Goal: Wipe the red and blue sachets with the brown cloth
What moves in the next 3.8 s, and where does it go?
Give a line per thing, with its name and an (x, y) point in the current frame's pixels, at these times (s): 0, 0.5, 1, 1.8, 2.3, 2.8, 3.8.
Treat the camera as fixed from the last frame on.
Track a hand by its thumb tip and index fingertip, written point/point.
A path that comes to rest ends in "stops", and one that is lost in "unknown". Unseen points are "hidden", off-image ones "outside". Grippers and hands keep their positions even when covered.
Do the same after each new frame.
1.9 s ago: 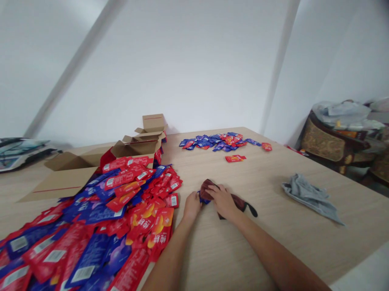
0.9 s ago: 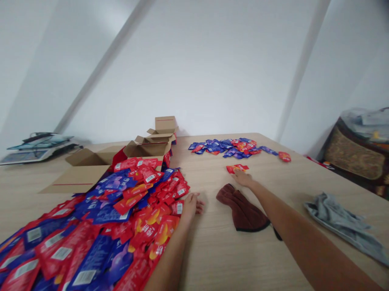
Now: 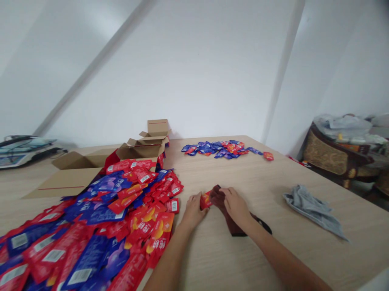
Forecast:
brown cloth: (230, 212) (239, 203) (220, 210) (235, 207) (223, 205) (215, 199) (215, 199)
red sachet: (206, 200) (210, 199) (206, 197) (199, 193) (110, 202) hidden hidden
bunch of red and blue sachets: hidden hidden hidden hidden hidden (229, 149) (221, 156)
left hand: (207, 208)/(204, 192) (207, 208)/(203, 193) (202, 199)/(203, 202) (190, 192)/(189, 195) (173, 180)/(179, 181) (204, 176)/(207, 179) (202, 170)/(202, 170)
right hand: (225, 198)/(219, 191) (224, 194)/(222, 191) (210, 205)/(206, 195) (222, 201)/(215, 194) (209, 202)/(201, 194) (225, 166)/(225, 161) (218, 164)/(220, 159)

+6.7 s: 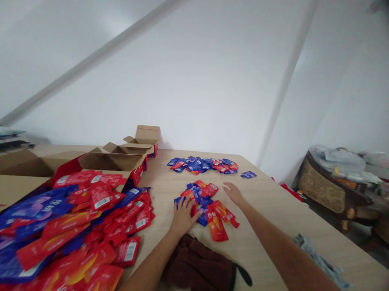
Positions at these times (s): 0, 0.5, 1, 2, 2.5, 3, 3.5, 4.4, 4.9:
brown cloth: (201, 265) (201, 265) (201, 265) (201, 265) (201, 265) (201, 265) (198, 278) (233, 253) (218, 280)
bunch of red and blue sachets: (204, 205) (204, 208) (202, 209) (200, 206) (200, 206) (198, 211) (211, 219) stops
blue sachet: (248, 175) (248, 175) (244, 176) (207, 196) (207, 196) (207, 196) hidden hidden hidden
small bunch of blue sachets: hidden hidden (197, 165) (192, 166) (192, 176) (190, 190) (201, 197) stops
blue sachet: hidden hidden hidden hidden hidden hidden (180, 211) (184, 253) (188, 288)
left hand: (201, 212)/(195, 200) (199, 215)/(196, 202) (200, 214)/(196, 202) (185, 219)/(184, 208) unknown
right hand: (224, 187)/(223, 184) (242, 179)/(243, 176) (236, 186)/(236, 182) (197, 173)/(199, 169) unknown

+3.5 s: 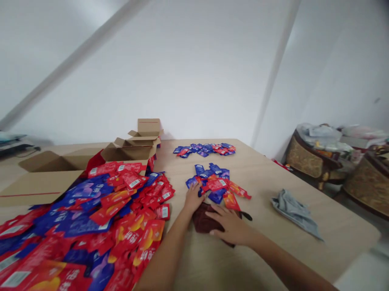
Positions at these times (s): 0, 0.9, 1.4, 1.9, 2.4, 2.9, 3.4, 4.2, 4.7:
brown cloth: (213, 221) (235, 205) (227, 222) (219, 222) (242, 232) (232, 226) (213, 228) (221, 231) (248, 221)
blue sachet: (193, 183) (202, 208) (208, 225) (205, 227) (209, 206) (214, 219) (217, 218) (222, 216) (215, 218)
left hand: (204, 195)/(201, 183) (202, 212)/(193, 199) (207, 224)/(202, 222) (201, 221)/(206, 224) (198, 213)/(202, 210) (207, 215)/(202, 216) unknown
right hand: (214, 228)/(208, 211) (233, 203)/(232, 196) (225, 225)/(213, 211) (213, 227)/(206, 211) (242, 234)/(230, 227) (228, 222)/(223, 208) (214, 227)/(206, 209) (221, 237)/(205, 230) (248, 220)/(240, 207)

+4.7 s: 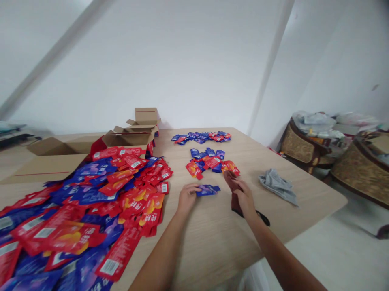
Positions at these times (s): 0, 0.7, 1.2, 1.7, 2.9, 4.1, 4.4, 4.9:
brown cloth: (236, 194) (228, 193) (230, 193) (228, 192) (207, 199) (224, 194) (227, 192) (225, 194)
blue sachet: (207, 191) (204, 189) (117, 162) hidden hidden hidden hidden hidden
red sachet: (194, 170) (194, 170) (194, 170) (198, 173) hidden (197, 189) (204, 185) (204, 189)
left hand: (196, 192)/(201, 190) (193, 190)/(199, 189) (155, 159)/(157, 160) (198, 173)/(193, 167) unknown
right hand: (235, 191)/(229, 182) (224, 193)/(217, 185) (224, 194)/(217, 184) (224, 193)/(217, 184) (202, 201)/(198, 188) (219, 193)/(213, 185) (228, 188)/(222, 178) (216, 194)/(212, 183)

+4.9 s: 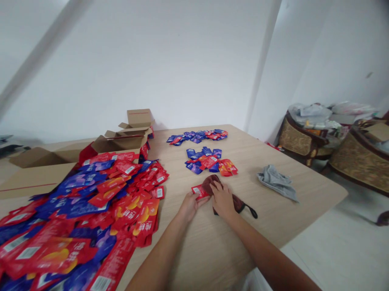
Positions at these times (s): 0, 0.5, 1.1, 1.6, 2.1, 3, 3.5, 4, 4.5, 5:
brown cloth: (222, 195) (223, 193) (223, 191) (223, 191) (223, 190) (212, 197) (224, 191) (224, 187) (218, 193) (216, 194)
red sachet: (208, 162) (208, 162) (208, 162) (208, 162) (208, 162) (194, 201) (200, 190) (205, 188) (200, 192) (196, 192)
left hand: (200, 192)/(203, 189) (199, 195)/(202, 190) (196, 193)/(199, 188) (170, 174)/(172, 176) (205, 162)/(207, 163) (195, 201)/(197, 202) (196, 200)/(196, 187) (194, 190)/(197, 200) stops
right hand: (214, 196)/(209, 185) (216, 193)/(209, 185) (218, 190)/(212, 183) (218, 190)/(211, 182) (221, 189)/(212, 180) (205, 197)/(200, 188) (217, 188)/(214, 181) (222, 183)/(219, 173) (212, 192)/(206, 182) (212, 194)/(205, 186)

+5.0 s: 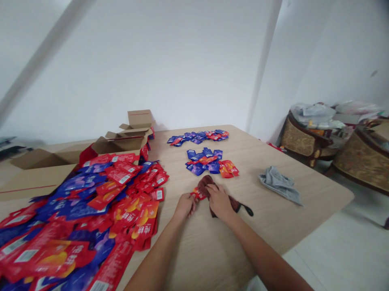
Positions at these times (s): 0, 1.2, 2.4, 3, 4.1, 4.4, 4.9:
brown cloth: (217, 196) (222, 193) (205, 202) (219, 196) (220, 197) (212, 203) (224, 195)
blue sachet: (194, 169) (196, 166) hidden (197, 193) (206, 190) (198, 186) (198, 196)
left hand: (196, 194)/(198, 202) (199, 174)/(199, 167) unknown
right hand: (213, 196)/(206, 187) (218, 191)/(213, 183) (205, 202)/(196, 190) (213, 198)/(205, 189) (214, 195)/(207, 186) (208, 199)/(202, 186) (219, 192)/(211, 183)

